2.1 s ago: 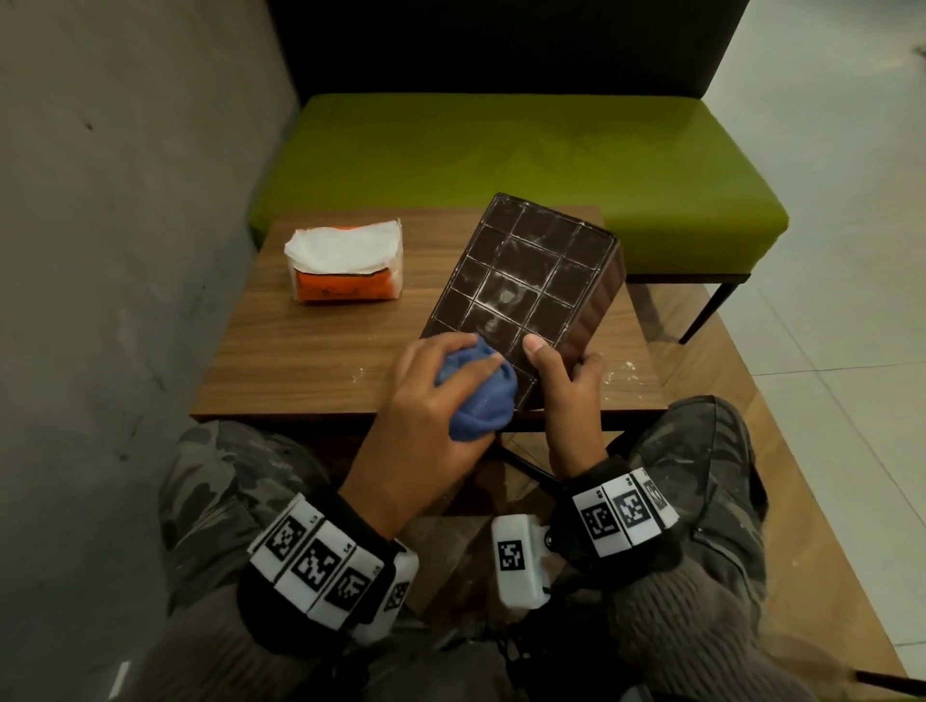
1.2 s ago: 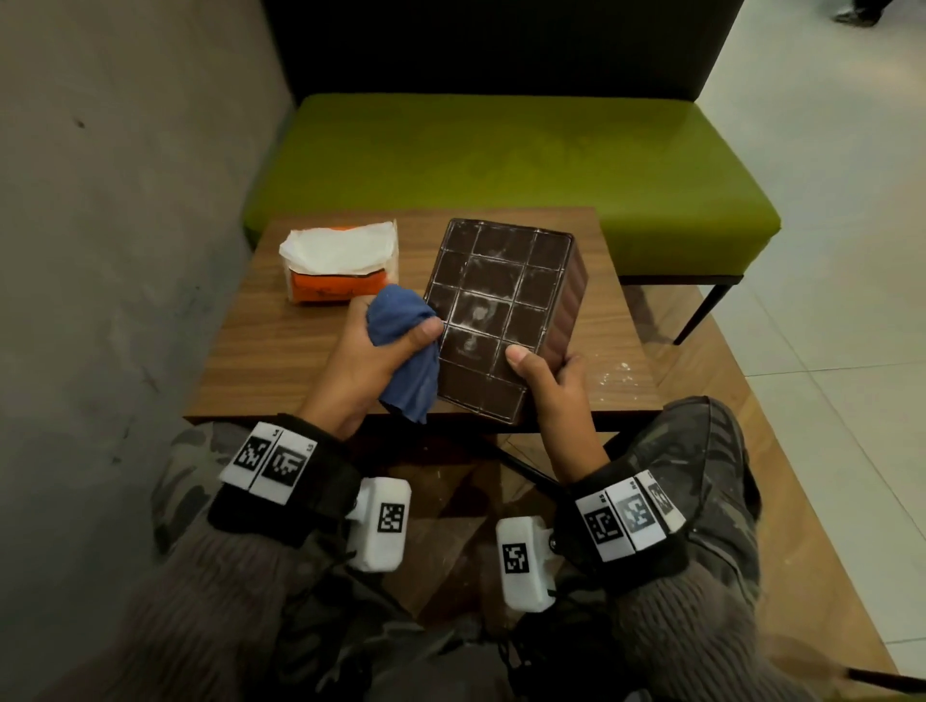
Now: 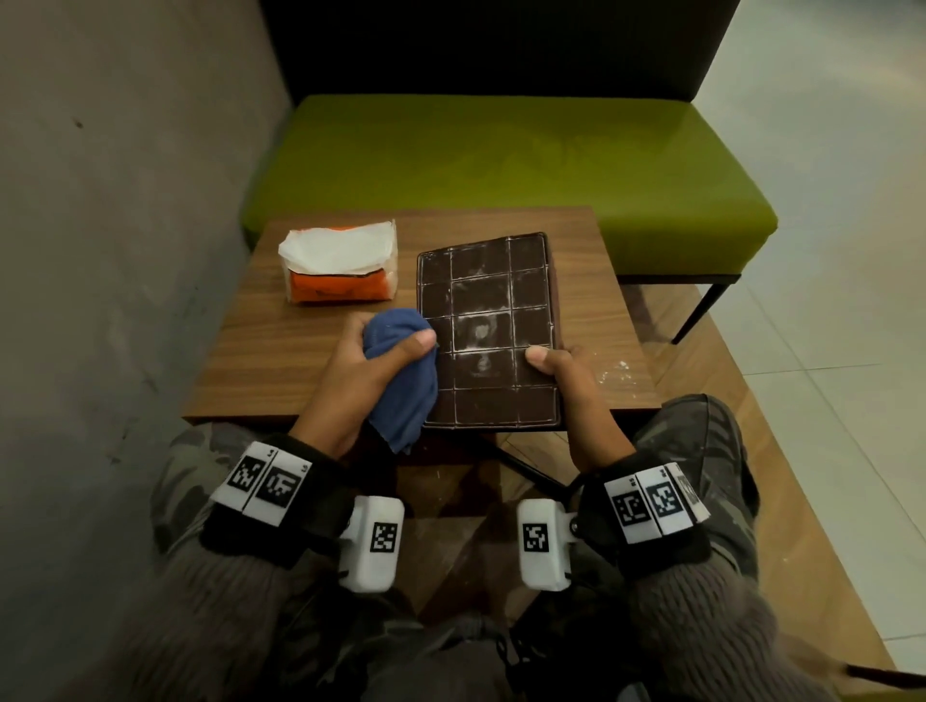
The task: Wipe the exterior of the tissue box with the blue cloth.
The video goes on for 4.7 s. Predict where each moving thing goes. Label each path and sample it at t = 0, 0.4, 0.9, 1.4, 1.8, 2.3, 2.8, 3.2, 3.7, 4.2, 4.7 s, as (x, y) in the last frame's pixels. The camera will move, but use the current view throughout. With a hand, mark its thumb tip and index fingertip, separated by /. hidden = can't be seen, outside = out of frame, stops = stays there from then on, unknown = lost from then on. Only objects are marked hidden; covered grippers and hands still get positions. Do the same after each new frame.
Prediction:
blue cloth: (402, 373) (414, 391) (397, 387) (450, 397) (446, 393) (441, 380) (428, 339) (421, 343) (433, 359) (412, 330) (398, 345)
brown woven tissue box: (492, 333) (489, 318) (523, 336) (512, 371) (504, 378) (506, 364) (508, 371) (503, 371) (506, 374) (502, 374) (498, 375)
brown grid-patterned box lid: (488, 331) (485, 314) (515, 332) (488, 367) (477, 374) (480, 359) (476, 371) stops
left hand: (434, 334)/(405, 317) (444, 355)/(440, 346) (399, 331)/(376, 306) (479, 390)/(454, 352) (478, 392)/(458, 350) (434, 377)/(395, 348) (459, 315)/(417, 297) (448, 331)/(411, 303) (457, 352)/(428, 311) (427, 312)/(393, 287) (422, 331)/(386, 305)
right hand: (522, 351)/(526, 343) (586, 301)/(518, 314) (559, 333)/(574, 325) (533, 348)/(562, 332) (518, 345)/(557, 333) (521, 336)/(559, 317) (494, 344)/(544, 322) (497, 345)/(544, 325) (495, 348)/(543, 327) (509, 348)/(551, 325) (506, 352)/(542, 326)

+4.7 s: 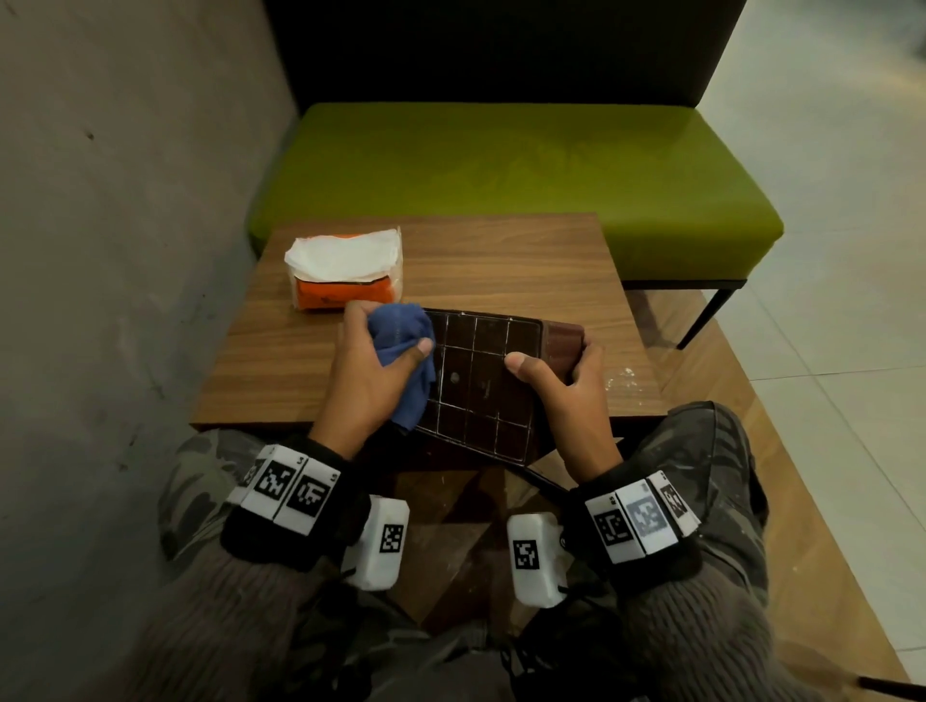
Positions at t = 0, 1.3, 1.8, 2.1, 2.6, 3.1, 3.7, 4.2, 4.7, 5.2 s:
blue cloth: (404, 353) (426, 408) (448, 382) (431, 366) (438, 383) (431, 384) (440, 395) (370, 435) (422, 429) (418, 382)
brown woven tissue box: (503, 384) (516, 361) (522, 338) (518, 341) (520, 342) (520, 344) (513, 345) (490, 367) (498, 300) (537, 331)
brown grid-patterned box lid: (477, 382) (484, 360) (487, 337) (484, 343) (487, 342) (480, 352) (480, 345) (487, 364) (492, 296) (528, 325)
left hand: (428, 339)/(392, 313) (452, 393)/(421, 363) (473, 364)/(437, 333) (459, 349)/(421, 317) (448, 353)/(425, 326) (455, 361)/(421, 333) (460, 373)/(428, 342) (402, 354)/(418, 350) (432, 344)/(442, 335) (435, 340)/(417, 327)
right hand: (511, 361)/(547, 334) (527, 344)/(574, 323) (524, 337)/(582, 320) (521, 346)/(584, 317) (522, 343)/(583, 320) (503, 356)/(579, 327) (520, 351)/(579, 322) (550, 333)/(524, 332) (535, 366)/(541, 326) (552, 348)/(570, 335)

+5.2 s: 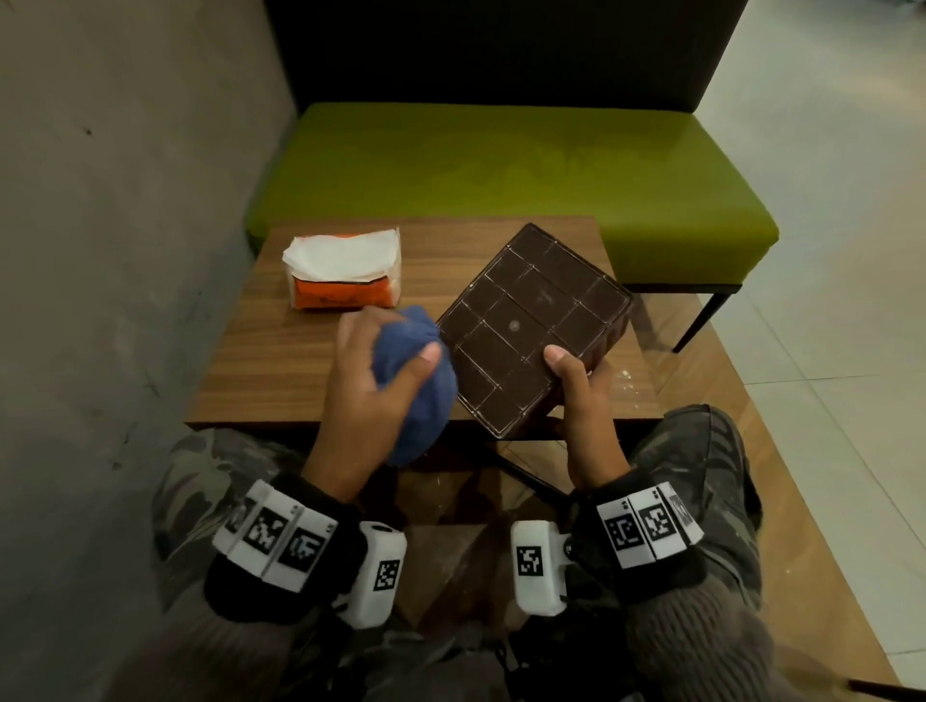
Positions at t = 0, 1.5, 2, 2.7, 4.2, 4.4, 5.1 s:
blue cloth: (417, 382) (447, 403) (429, 391) (452, 411) (402, 360) (430, 345) (505, 336)
brown woven tissue box: (535, 333) (517, 345) (520, 341) (527, 339) (524, 327) (518, 326) (502, 292)
brown grid-patterned box lid: (527, 327) (497, 339) (495, 335) (497, 335) (509, 324) (500, 327) (433, 287)
left hand: (434, 341)/(416, 327) (477, 409)/(461, 358) (453, 361)/(421, 336) (473, 385)/(453, 356) (423, 331)/(393, 309) (460, 338)/(441, 305) (511, 364)/(522, 307)
right hand: (551, 350)/(568, 337) (511, 357)/(553, 350) (514, 358)/(559, 342) (509, 359)/(563, 347) (538, 357)/(562, 327) (520, 359)/(555, 326) (480, 383)/(535, 330)

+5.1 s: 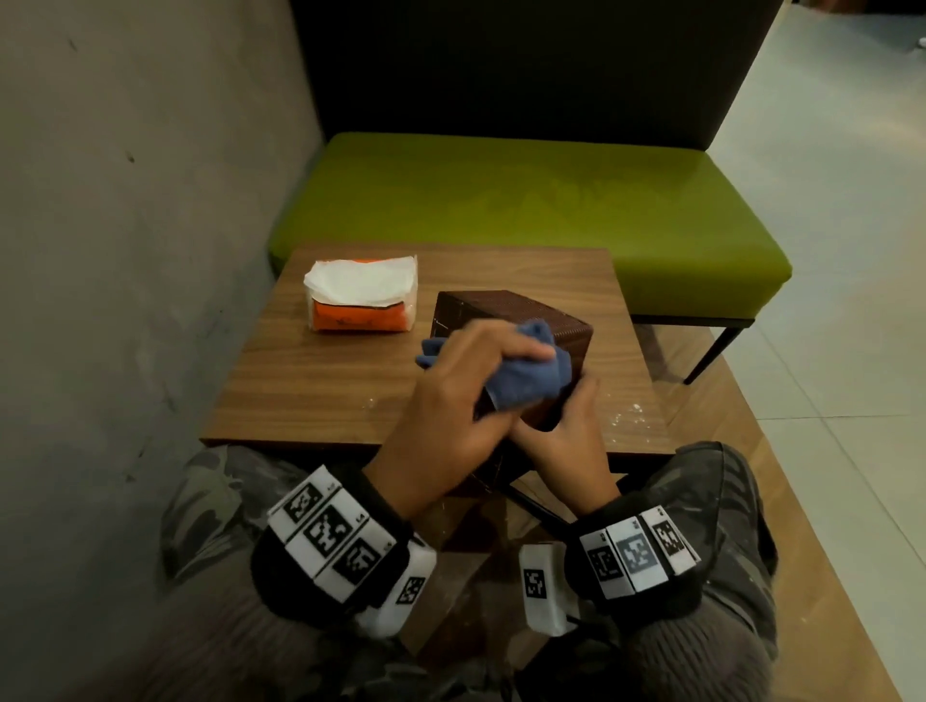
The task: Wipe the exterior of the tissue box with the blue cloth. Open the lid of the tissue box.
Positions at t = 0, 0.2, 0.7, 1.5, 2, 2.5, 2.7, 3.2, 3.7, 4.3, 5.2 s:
blue cloth: (521, 371) (479, 351) (444, 376) (414, 407) (378, 414) (358, 473) (376, 490) (339, 503) (359, 382) (341, 358) (408, 336)
brown woven tissue box: (518, 326) (532, 379) (545, 342) (541, 392) (566, 382) (572, 384) (572, 384) (572, 384) (572, 384) (572, 384) (534, 384)
brown grid-patterned box lid: (451, 318) (489, 423) (510, 343) (533, 368) (568, 349) (572, 358) (572, 358) (572, 358) (572, 358) (572, 358) (537, 361)
left hand: (526, 398)/(539, 343) (495, 338)/(491, 301) (457, 364)/(440, 327) (430, 400)/(421, 369) (396, 397)/(392, 358) (416, 425)/(420, 353) (411, 420)/(427, 379) (425, 389)/(424, 380) (314, 357)/(311, 363) (325, 351)/(300, 361) (510, 419)/(499, 308)
right hand: (494, 414)/(549, 362) (484, 419)/(542, 370) (509, 386)/(579, 357) (542, 391)/(557, 401) (578, 364)/(571, 388) (441, 395)/(431, 374) (443, 406)/(446, 393) (429, 416)/(442, 361) (430, 400)/(438, 389) (366, 354)/(395, 336) (575, 416)/(552, 315)

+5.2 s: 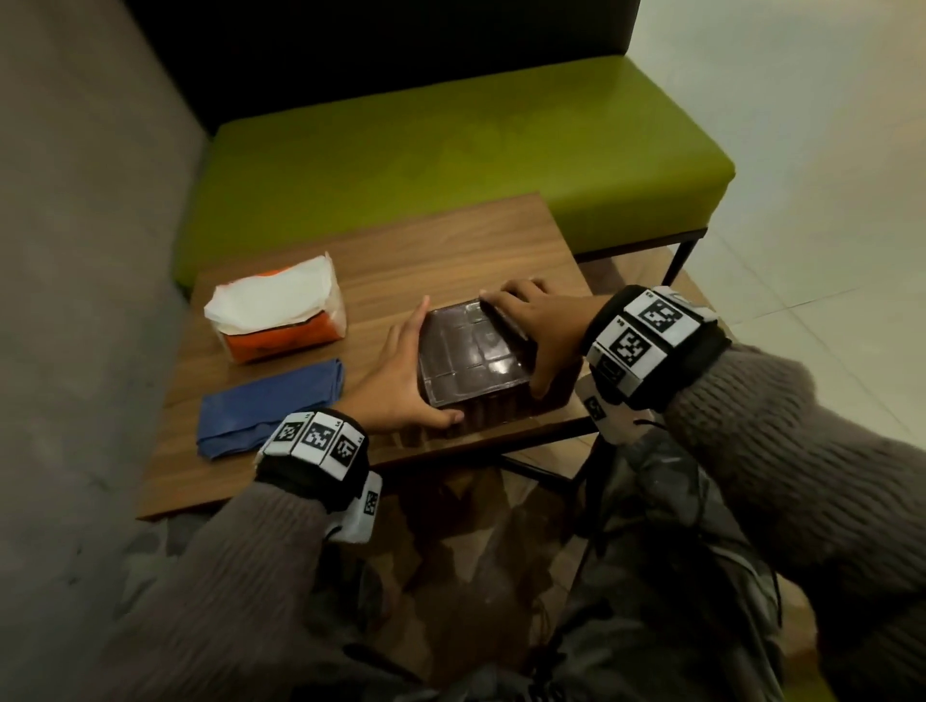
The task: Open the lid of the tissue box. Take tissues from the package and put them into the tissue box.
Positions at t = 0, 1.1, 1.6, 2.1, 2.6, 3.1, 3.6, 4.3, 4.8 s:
brown woven tissue box: (482, 371) (456, 390) (470, 352) stops
brown grid-patterned box lid: (476, 349) (441, 363) (406, 324) (374, 256) (443, 285) stops
stack of white tissues: (271, 298) (271, 298) (271, 298) (271, 298) (271, 298) (271, 298) (289, 295) (291, 289) (214, 235)
left hand: (465, 416)/(425, 296) (429, 437)/(396, 316) (324, 317)/(342, 289) (318, 260)/(320, 277) (400, 298)/(395, 302) (293, 279)/(289, 271) (307, 334)/(304, 299) (289, 303)/(283, 296) (187, 234)/(170, 234)
right hand: (532, 396)/(486, 289) (494, 400)/(464, 305) (467, 367)/(465, 237) (490, 427)/(476, 418) (505, 416)/(488, 408) (505, 395)/(493, 388) (501, 392)/(487, 384) (499, 391)/(486, 383) (486, 400)/(477, 362)

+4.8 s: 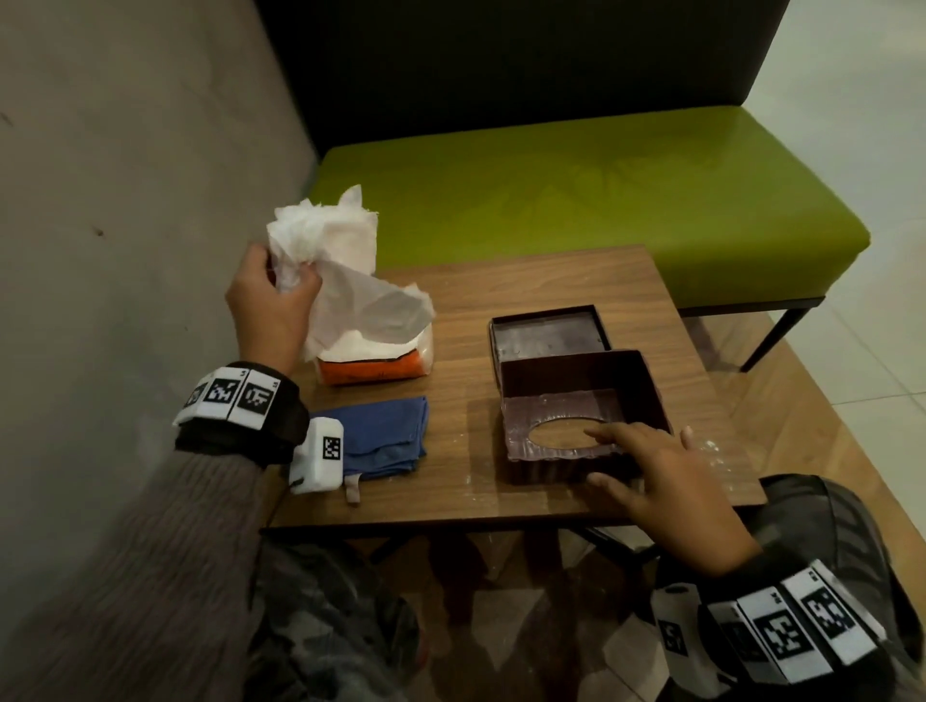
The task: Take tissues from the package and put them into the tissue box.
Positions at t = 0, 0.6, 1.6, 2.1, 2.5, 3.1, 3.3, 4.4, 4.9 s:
stack of white tissues: (342, 272) outside outside hidden outside outside outside (618, 399) (607, 419)
left hand: (314, 266)/(298, 263) (411, 414)/(437, 414) (477, 498)/(442, 442) (444, 490)/(498, 504) (499, 514)/(484, 450) (523, 530)/(501, 462) (550, 563)/(531, 480) (526, 373)/(520, 334) (543, 404)/(536, 361)
right hand: (589, 475)/(582, 431) (489, 449)/(483, 420) (549, 480)/(564, 476) (422, 585)/(432, 546) (609, 450)/(527, 465) (540, 492)/(541, 450) (540, 505)/(543, 461) (631, 376)/(645, 335) (639, 419)/(643, 366)

